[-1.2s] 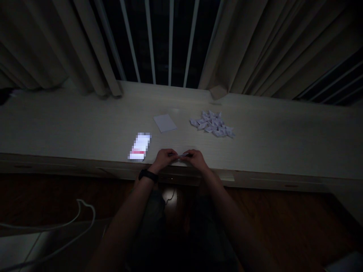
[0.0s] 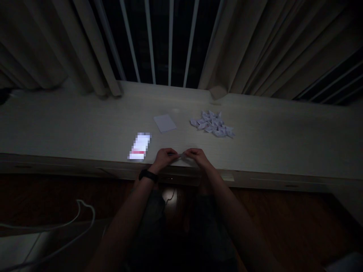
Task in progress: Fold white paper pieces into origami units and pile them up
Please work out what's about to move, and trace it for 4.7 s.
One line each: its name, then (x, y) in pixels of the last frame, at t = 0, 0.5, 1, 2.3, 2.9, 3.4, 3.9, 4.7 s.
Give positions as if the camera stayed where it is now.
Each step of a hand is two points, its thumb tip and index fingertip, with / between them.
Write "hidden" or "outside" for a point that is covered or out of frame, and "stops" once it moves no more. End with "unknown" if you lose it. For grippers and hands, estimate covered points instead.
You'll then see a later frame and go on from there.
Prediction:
left hand: (179, 156)/(177, 156) (177, 153)/(176, 153) (176, 149)/(174, 153) (180, 155)/(179, 154) stops
right hand: (185, 154)/(184, 155) (187, 151)/(184, 150) (186, 151)/(184, 151) (184, 154)/(181, 149) (182, 153)/(183, 147) (181, 151)/(184, 147) (182, 153)/(182, 146) (180, 152)/(182, 150)

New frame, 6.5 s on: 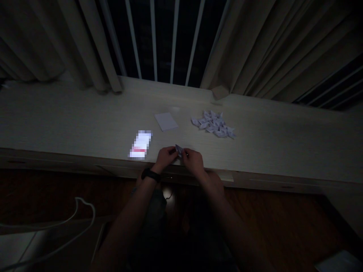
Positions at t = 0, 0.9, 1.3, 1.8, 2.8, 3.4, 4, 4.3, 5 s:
left hand: (179, 152)/(180, 152) (177, 149)/(177, 145) (177, 149)/(178, 144) (177, 150)/(180, 146) (177, 149)/(179, 145) (177, 151)/(180, 143) (177, 151)/(178, 146) (180, 155)/(182, 149) (182, 154)/(183, 154)

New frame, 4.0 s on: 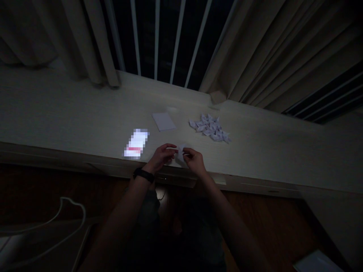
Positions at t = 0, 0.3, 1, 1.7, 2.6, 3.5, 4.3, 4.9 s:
left hand: (175, 153)/(176, 147) (178, 157)/(180, 151) (179, 156)/(180, 156) (176, 153)/(179, 149) (176, 154)/(172, 152) (178, 153)/(178, 155) (177, 152)/(174, 157) (179, 153)/(179, 153)
right hand: (184, 156)/(181, 150) (185, 150)/(185, 152) (182, 152)/(182, 152) (180, 152)/(179, 154) (181, 156)/(176, 150) (180, 156)/(177, 151) (180, 158)/(175, 156) (180, 157)/(178, 151)

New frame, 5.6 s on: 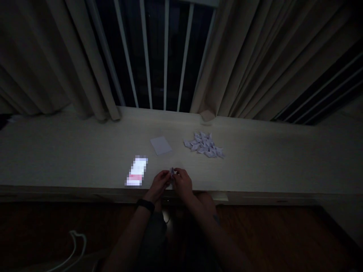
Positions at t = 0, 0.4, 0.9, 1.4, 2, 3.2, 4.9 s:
white folded origami unit: (172, 175) (172, 174) (172, 174) (172, 173) (173, 174) (198, 153) (199, 154)
right hand: (174, 177)/(171, 176) (175, 176)/(173, 174) (174, 176)/(173, 177) (175, 175)/(174, 175) (176, 174)/(175, 174) (201, 155)/(200, 155) (196, 171)/(194, 173)

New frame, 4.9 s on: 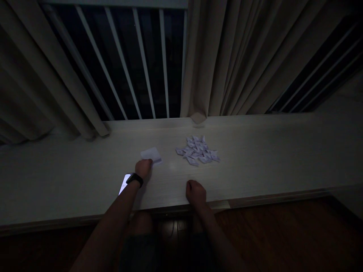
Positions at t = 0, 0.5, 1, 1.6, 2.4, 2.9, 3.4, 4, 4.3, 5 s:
white paper sheet: hidden (150, 155) (160, 168) (174, 188) (174, 194) (174, 194) (174, 192) (172, 180) (175, 184) (176, 200)
right hand: (190, 183)/(188, 184) (190, 183)/(188, 184) (189, 184)/(188, 178) (182, 190)/(183, 185) (174, 191)/(179, 178) (176, 186)/(177, 179) (176, 190)/(178, 178) (181, 190)/(182, 187) (186, 183)/(183, 184) (179, 190)/(181, 186)

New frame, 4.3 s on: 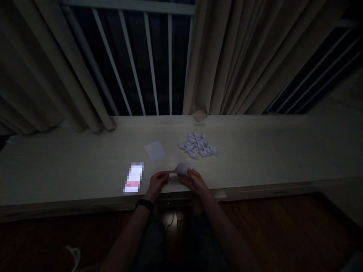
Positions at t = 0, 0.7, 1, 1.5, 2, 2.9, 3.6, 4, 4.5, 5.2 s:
white paper sheet: (179, 170) (179, 184) (180, 180) (181, 181) (181, 183) (181, 185) (181, 184) (180, 177) stops
left hand: (169, 176)/(168, 173) (177, 179)/(177, 180) (177, 180)/(176, 180) (178, 177)/(176, 171) (178, 178)/(177, 172) (178, 179)/(176, 173) (178, 179)/(176, 173) (179, 178)/(176, 178) stops
right hand: (189, 170)/(185, 172) (181, 177)/(183, 174) (181, 174)/(185, 167) (182, 175)/(183, 171) (182, 176)/(182, 172) (180, 177)/(182, 174) (180, 175)/(181, 172) (181, 173)/(184, 166) (181, 178)/(182, 170) (181, 179)/(181, 172)

